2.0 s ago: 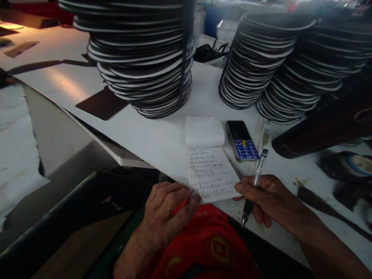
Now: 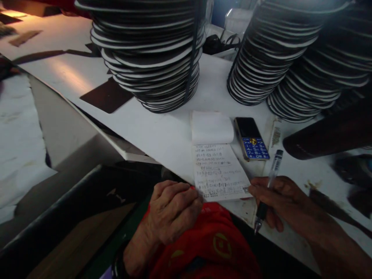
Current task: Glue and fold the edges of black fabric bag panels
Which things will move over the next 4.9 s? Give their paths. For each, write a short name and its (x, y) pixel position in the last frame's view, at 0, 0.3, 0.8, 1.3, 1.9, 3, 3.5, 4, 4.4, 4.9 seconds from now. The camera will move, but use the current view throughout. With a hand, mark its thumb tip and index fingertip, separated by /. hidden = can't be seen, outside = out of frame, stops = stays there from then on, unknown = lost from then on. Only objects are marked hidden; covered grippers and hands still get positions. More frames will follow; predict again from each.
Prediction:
clear pen with black grip: (268, 192) (269, 192) (269, 192) (269, 192) (289, 181) (244, 167) (227, 176) (242, 171) (237, 173) (240, 174)
small white notepad: (217, 157) (218, 158) (218, 158) (217, 156) (215, 156) (212, 152) stops
left hand: (194, 202)/(200, 204) (195, 201)/(199, 205) (195, 200)/(199, 205) (195, 195)/(200, 193) (193, 121)/(195, 103) (197, 152)/(201, 131) (191, 156)/(193, 129) (196, 153)/(197, 128) (195, 154)/(198, 128) (197, 159)/(198, 128)
right hand: (242, 188)/(245, 200) (243, 188)/(246, 201) (243, 189)/(247, 203) (243, 188)/(247, 202) (262, 177)/(256, 191) (212, 163)/(213, 170) (205, 170)/(203, 170) (211, 162)/(213, 170) (210, 167)/(212, 173) (211, 168)/(213, 174)

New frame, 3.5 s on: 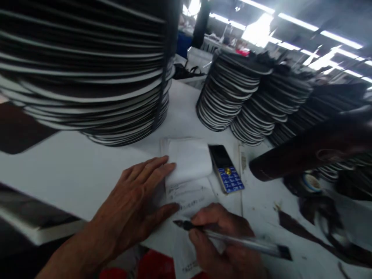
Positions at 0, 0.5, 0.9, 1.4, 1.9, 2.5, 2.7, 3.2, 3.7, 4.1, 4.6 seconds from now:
clear pen with black grip: (230, 238) (246, 228) (239, 230) stops
left hand: (175, 202)/(177, 165) (182, 198)/(181, 163) (181, 198)/(182, 162) (184, 205)/(182, 162) (184, 206)/(182, 162) (179, 214)/(181, 163) (178, 217)/(181, 163) (180, 216)/(180, 162) (180, 216)/(181, 163) (181, 203)/(181, 162) (181, 204)/(181, 163)
right hand: (200, 231)/(197, 232) (206, 216)/(208, 223) (205, 221)/(206, 228) (204, 221)/(208, 228) (204, 220)/(206, 224) (205, 221)/(207, 228) (203, 218)/(206, 225) stops

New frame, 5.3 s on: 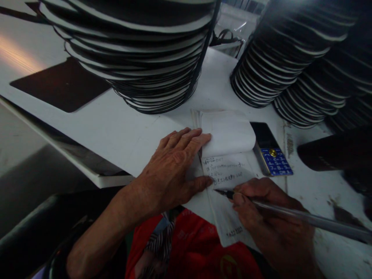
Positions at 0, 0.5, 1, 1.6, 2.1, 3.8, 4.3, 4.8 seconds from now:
right hand: (237, 197)/(242, 202) (239, 196)/(246, 201) (238, 196)/(244, 204) (236, 201)/(241, 209) (235, 203)/(240, 210) (238, 201)/(246, 212) (239, 199)/(247, 209) (240, 200)/(246, 205)

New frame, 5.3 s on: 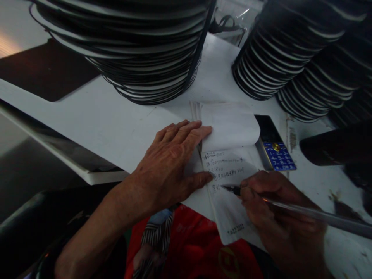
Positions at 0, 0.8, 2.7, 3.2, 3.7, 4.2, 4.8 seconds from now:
clear pen with black grip: (296, 209) (296, 209) hidden outside outside (303, 209) (298, 212)

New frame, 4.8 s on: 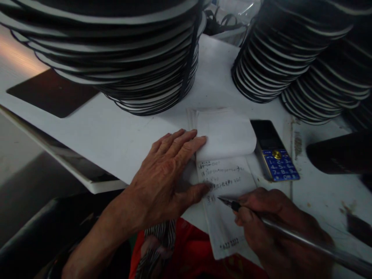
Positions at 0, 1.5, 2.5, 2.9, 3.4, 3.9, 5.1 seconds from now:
clear pen with black grip: (292, 235) hidden (283, 227) (283, 228) (282, 227) (280, 228) (278, 226)
right hand: (242, 209)/(246, 212) (252, 208)/(249, 220) (238, 206)/(241, 211) (240, 207)/(244, 214) (242, 210)/(247, 215) (239, 206)/(243, 211) (241, 208)/(245, 214)

